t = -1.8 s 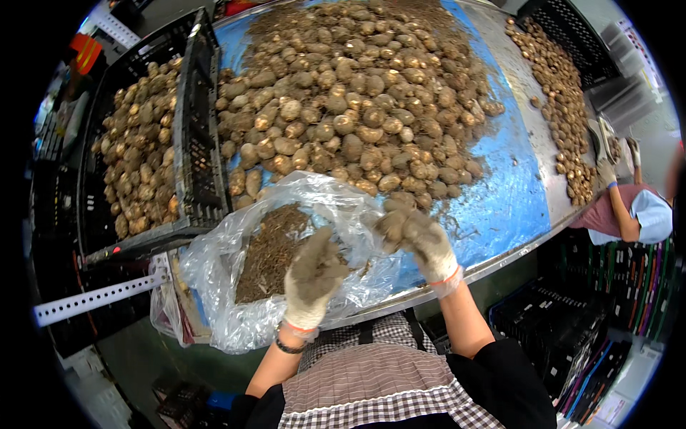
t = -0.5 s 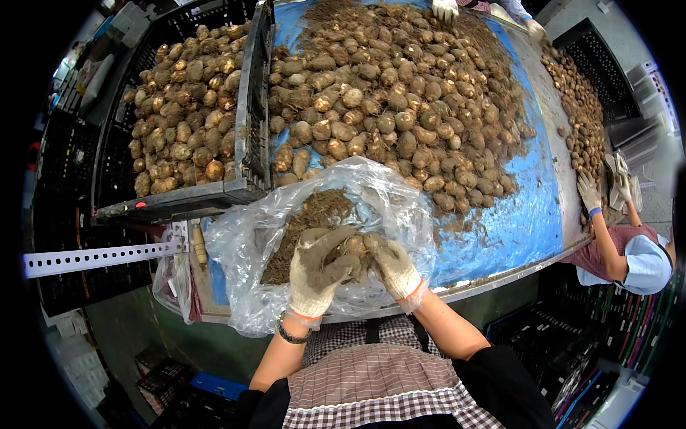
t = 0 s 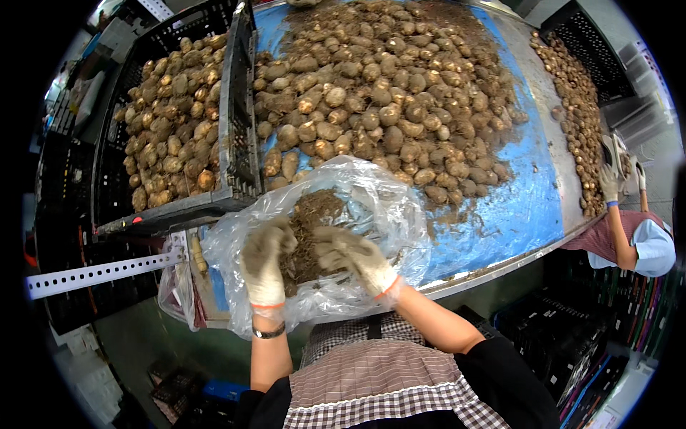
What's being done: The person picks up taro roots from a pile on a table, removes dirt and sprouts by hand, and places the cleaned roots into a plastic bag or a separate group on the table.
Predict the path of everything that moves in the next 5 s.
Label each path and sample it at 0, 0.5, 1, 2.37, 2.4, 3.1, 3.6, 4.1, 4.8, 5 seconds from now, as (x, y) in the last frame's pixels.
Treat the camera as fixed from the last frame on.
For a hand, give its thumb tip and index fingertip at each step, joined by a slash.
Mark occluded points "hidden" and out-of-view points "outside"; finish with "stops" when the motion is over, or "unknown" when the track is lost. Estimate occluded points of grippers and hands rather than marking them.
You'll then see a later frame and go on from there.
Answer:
brown taro root: hidden hidden hidden (398, 242) (394, 243) (349, 264) hidden hidden (360, 256) (423, 222)
left hand: (271, 231)/(278, 220) (287, 289)/(282, 284) (147, 223)/(110, 191) (399, 257)/(394, 217) (397, 256)/(392, 220) (342, 252)/(338, 247) (328, 239)/(335, 243) (336, 237)/(346, 244) (353, 242)/(355, 237) (352, 240)/(348, 223)
right hand: (339, 250)/(316, 235) (342, 262)/(335, 253) (414, 198)/(407, 191) (407, 238)/(398, 203) (405, 236)/(394, 204) (339, 239)/(328, 249) (332, 236)/(324, 216) (339, 241)/(328, 220) (364, 245)/(359, 225) (439, 219)/(429, 203)

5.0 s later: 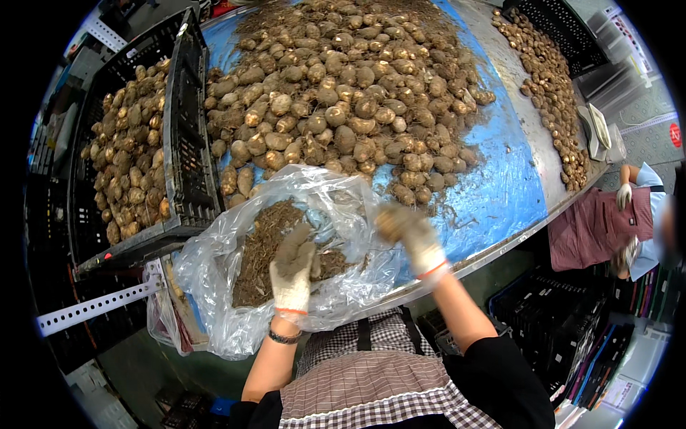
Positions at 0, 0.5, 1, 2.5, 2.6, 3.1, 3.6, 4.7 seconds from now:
brown taro root: hidden (410, 163) (338, 240) (292, 257) (290, 256) (297, 254) (301, 257) (324, 256)
left hand: (313, 250)/(309, 232) (319, 252)/(318, 247) (340, 251)/(325, 215) (307, 271)/(287, 246) (305, 269)/(284, 244) (313, 267)/(290, 247) (317, 268)/(292, 249) (336, 270)/(311, 247)
right hand: (401, 217)/(391, 201) (409, 170)/(421, 148) (344, 246)/(335, 223) (306, 238)/(302, 233) (316, 231)/(309, 225) (322, 229)/(314, 227) (320, 231)/(313, 221) (339, 234)/(328, 223)

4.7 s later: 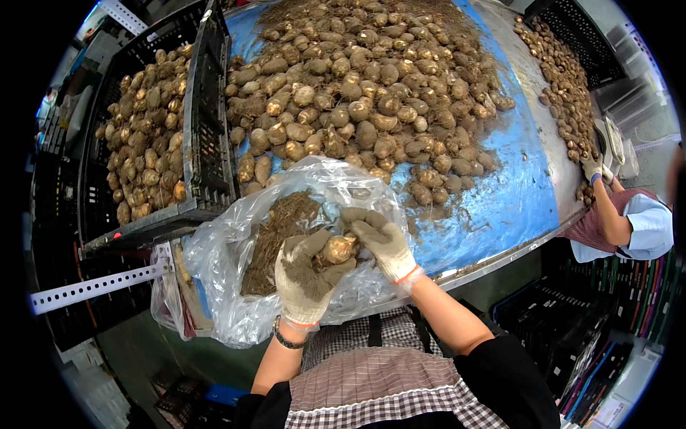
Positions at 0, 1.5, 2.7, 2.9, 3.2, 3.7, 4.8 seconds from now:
brown taro root: hidden (402, 214) (316, 246) (312, 246) (309, 234) (308, 255) (310, 243)
left hand: (350, 264)/(326, 239) (410, 239)/(392, 195) (312, 257)/(319, 247) (293, 257)/(314, 240) (306, 256)/(308, 236) (324, 260)/(307, 242) (324, 256)/(302, 240)
right hand: (354, 228)/(344, 217) (410, 217)/(389, 207) (330, 219)/(322, 209) (336, 226)/(336, 226) (311, 266)/(325, 265) (313, 248)/(307, 244) (357, 234)/(352, 231)

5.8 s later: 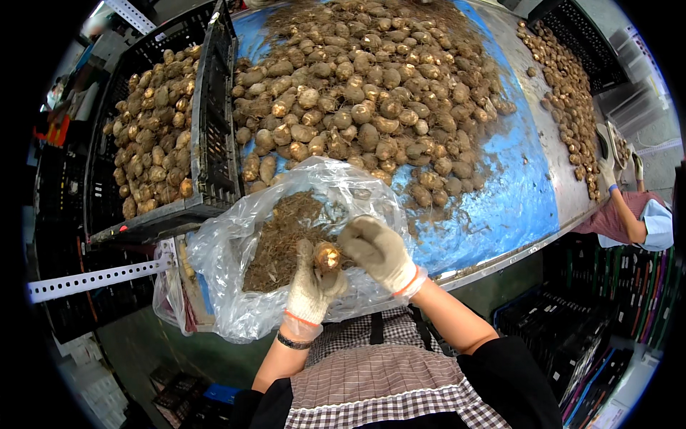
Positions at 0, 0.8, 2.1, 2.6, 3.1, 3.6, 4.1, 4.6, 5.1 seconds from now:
brown taro root: hidden hidden (478, 180) (482, 177) (384, 237) (335, 256) (332, 262) (349, 267) hidden
left hand: (295, 239)/(330, 266) (307, 235)/(329, 230) (410, 243)/(409, 251) (421, 228)/(411, 200) (375, 239)/(373, 225) (352, 258)/(339, 241) (315, 246)/(311, 229) (306, 259)/(309, 249) (289, 259)/(294, 252)
right hand: (343, 245)/(346, 244) (330, 254)/(328, 239) (515, 191)/(494, 177) (472, 186)/(470, 170) (383, 227)/(368, 225) (348, 250)/(341, 245) (345, 254)/(327, 245) (343, 244)/(332, 245) (485, 193)/(479, 186)

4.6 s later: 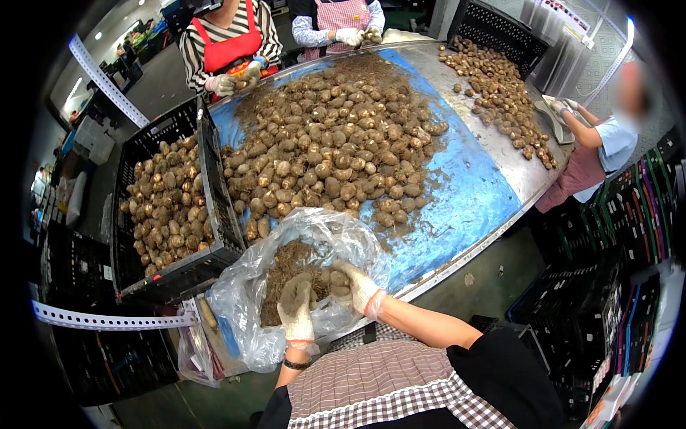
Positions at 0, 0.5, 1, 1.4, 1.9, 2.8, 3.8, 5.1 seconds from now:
brown taro root: hidden hidden (405, 194) (391, 213) (331, 250) (311, 259) hidden (307, 254)
left hand: (305, 284)/(306, 278) (292, 288)/(296, 284) (343, 281)/(343, 279) (365, 254)/(349, 236) (338, 263)/(327, 242) (294, 268)/(293, 258) (296, 250)/(307, 249) (295, 251)/(303, 245)
right hand: (331, 268)/(323, 272) (438, 202)/(431, 198) (413, 210)/(408, 197) (399, 213)/(380, 205) (325, 244)/(315, 238) (306, 251)/(296, 250) (301, 251)/(293, 235) (306, 242)/(295, 231)

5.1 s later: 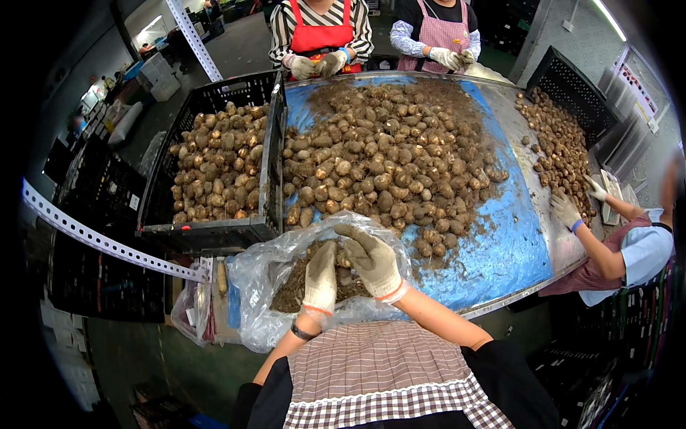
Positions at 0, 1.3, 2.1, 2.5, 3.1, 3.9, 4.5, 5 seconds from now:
brown taro root: (343, 257) (349, 260) (380, 267) hidden hidden hidden hidden hidden
brown taro root: hidden hidden hidden hidden (372, 258) (340, 268) (335, 272) (342, 276)
left hand: (332, 251)/(341, 247) (340, 259)/(334, 240) (344, 274)/(343, 268) (327, 269)/(329, 265) (364, 274)/(356, 243) (351, 275)/(343, 251) (333, 276)/(336, 258) (322, 280)/(343, 263)
right hand: (346, 246)/(339, 232) (342, 273)/(344, 248) (381, 265)/(378, 253) (468, 224)/(472, 223) (382, 251)/(375, 234) (344, 247)/(341, 254) (338, 259)/(339, 256) (352, 263)/(354, 259)

